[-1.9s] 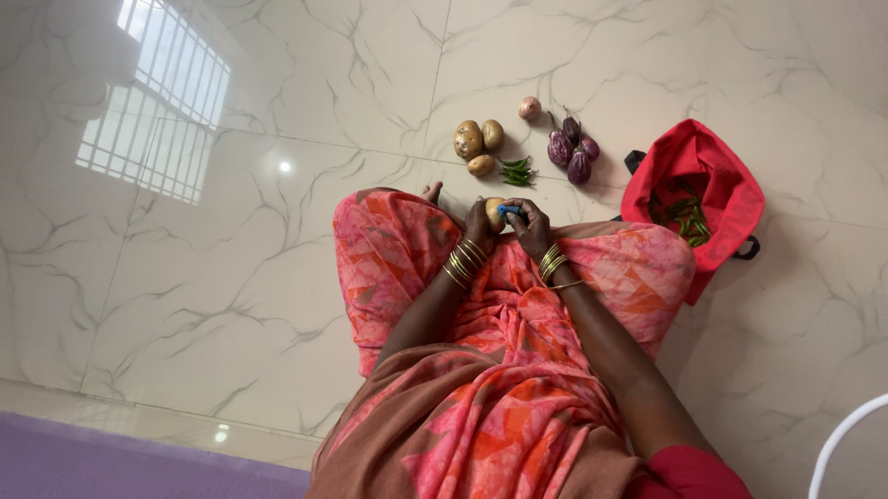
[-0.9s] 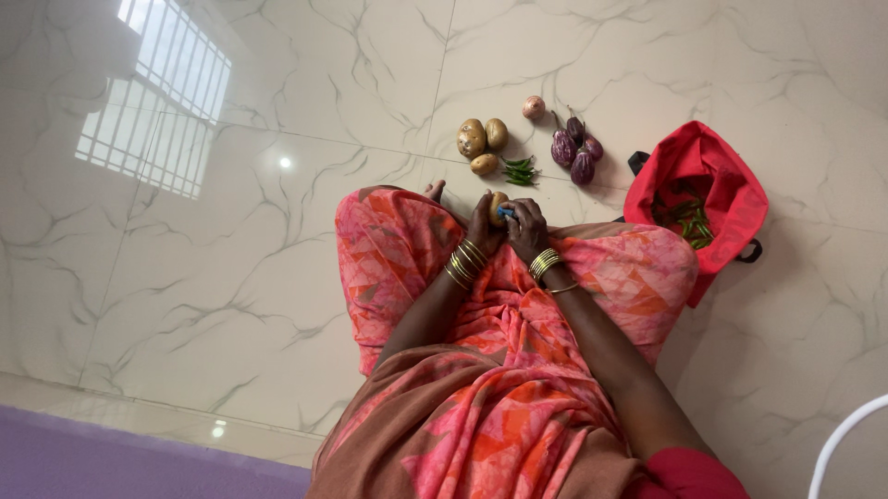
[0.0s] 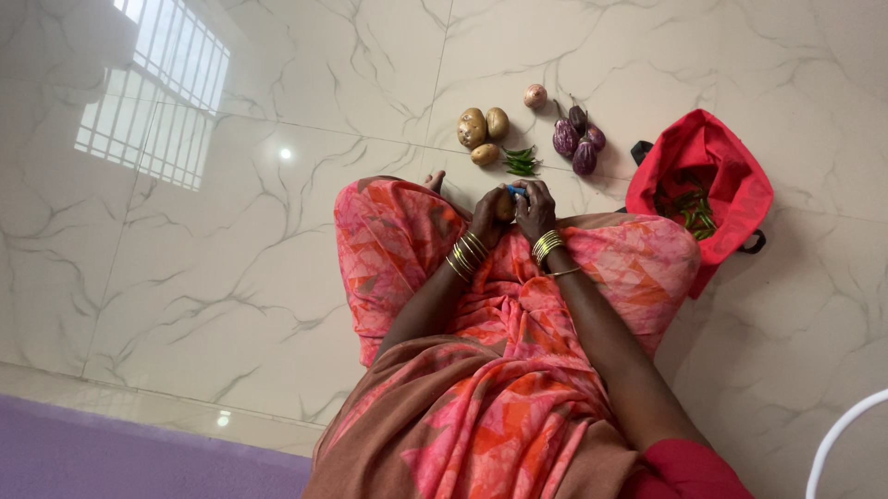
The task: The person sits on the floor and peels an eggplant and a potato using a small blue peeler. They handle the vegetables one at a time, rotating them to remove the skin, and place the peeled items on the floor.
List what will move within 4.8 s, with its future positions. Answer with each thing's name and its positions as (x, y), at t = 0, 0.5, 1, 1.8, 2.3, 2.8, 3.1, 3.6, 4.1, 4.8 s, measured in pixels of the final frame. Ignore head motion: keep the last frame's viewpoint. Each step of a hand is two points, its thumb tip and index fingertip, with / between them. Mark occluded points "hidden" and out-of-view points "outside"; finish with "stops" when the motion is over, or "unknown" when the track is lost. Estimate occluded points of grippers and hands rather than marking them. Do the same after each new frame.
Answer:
small blue peeler: (518, 191) (505, 204) (510, 205) (507, 201) (520, 198) (512, 199) (516, 200) (515, 196) (505, 206) (503, 206)
right hand: (520, 195)/(518, 184) (511, 207)/(505, 195) (514, 208)/(509, 196) (513, 206)/(507, 194) (518, 200)/(516, 191) (517, 203)/(514, 193) (518, 204)/(518, 193) (520, 200)/(519, 189) (511, 210)/(507, 200) (510, 211)/(505, 199)

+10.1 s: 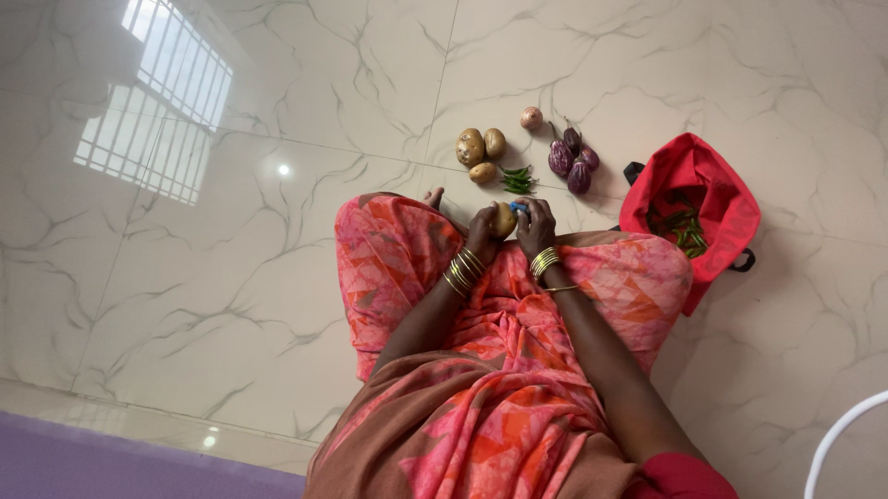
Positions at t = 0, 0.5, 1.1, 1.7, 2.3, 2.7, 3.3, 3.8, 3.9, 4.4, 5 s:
small blue peeler: (518, 207) (504, 217) (499, 216) (517, 219) (512, 206) (490, 156) (495, 163) (501, 171) (500, 178) (496, 217) (500, 219)
large smooth potato: (504, 218) (498, 220) (495, 218) (491, 213) (497, 198) (482, 146) stops
bunch of purple eggplants: (573, 159) (573, 159) (573, 159) (573, 159) (573, 159) (573, 159) (573, 159) (573, 159) (573, 159) (573, 159) (565, 143)
left hand: (490, 199)/(503, 203) (491, 194)/(500, 208) (487, 193)/(497, 203) (478, 195)/(496, 200) (476, 201)/(483, 199) (478, 202)/(484, 202) (488, 202)/(493, 200) (484, 199)/(490, 198) (473, 200)/(486, 196) (489, 201)/(492, 201) (492, 205)/(496, 204)
right hand: (523, 213)/(520, 203) (506, 222)/(503, 212) (503, 221)/(499, 209) (497, 218)/(512, 211) (490, 213)/(507, 186) (476, 167)/(494, 132) (479, 170)/(502, 136) (485, 171)/(500, 155) (476, 197)/(482, 184) (539, 169)/(566, 121) (549, 168)/(569, 120)

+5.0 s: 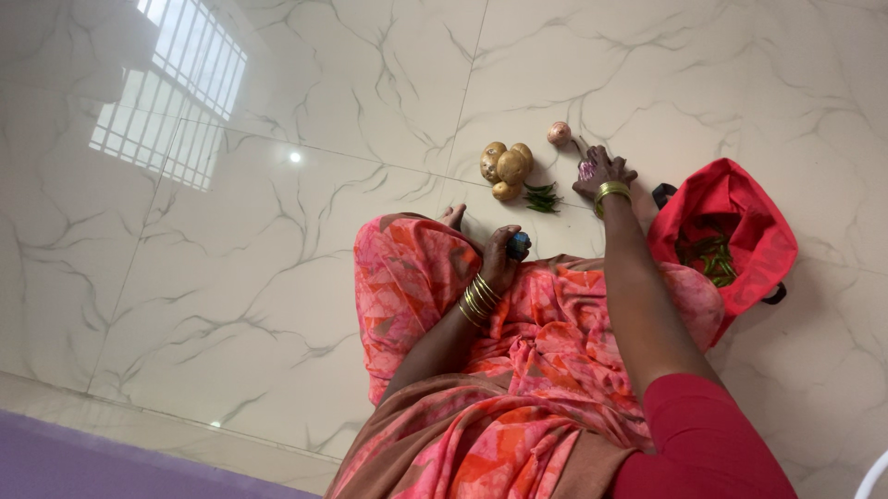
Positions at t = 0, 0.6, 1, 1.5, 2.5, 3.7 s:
small blue peeler: (520, 243) (522, 245) (519, 250) (520, 252) (525, 261) (528, 265)
large smooth potato: (512, 166) (512, 166) (512, 166) (512, 166) hidden (547, 169)
bunch of purple eggplants: (592, 169) (594, 192) (690, 211) (742, 269) (701, 238) (701, 238)
large speckled potato: (491, 162) (491, 162) (491, 162) (491, 162) (491, 162) (539, 193)
oval potato: (522, 154) (522, 154) (522, 154) (522, 154) hidden (555, 202)
left hand: (513, 228)/(517, 227) (515, 232)/(520, 231) (512, 234)/(517, 233) (516, 237)/(521, 237) (525, 247)/(530, 249) (527, 251)/(532, 253)
right hand: (575, 190)/(598, 143) (579, 212)/(600, 167) (666, 204)/(683, 168) (709, 260)/(733, 239) (473, 197)/(480, 140) (537, 180)/(550, 147)

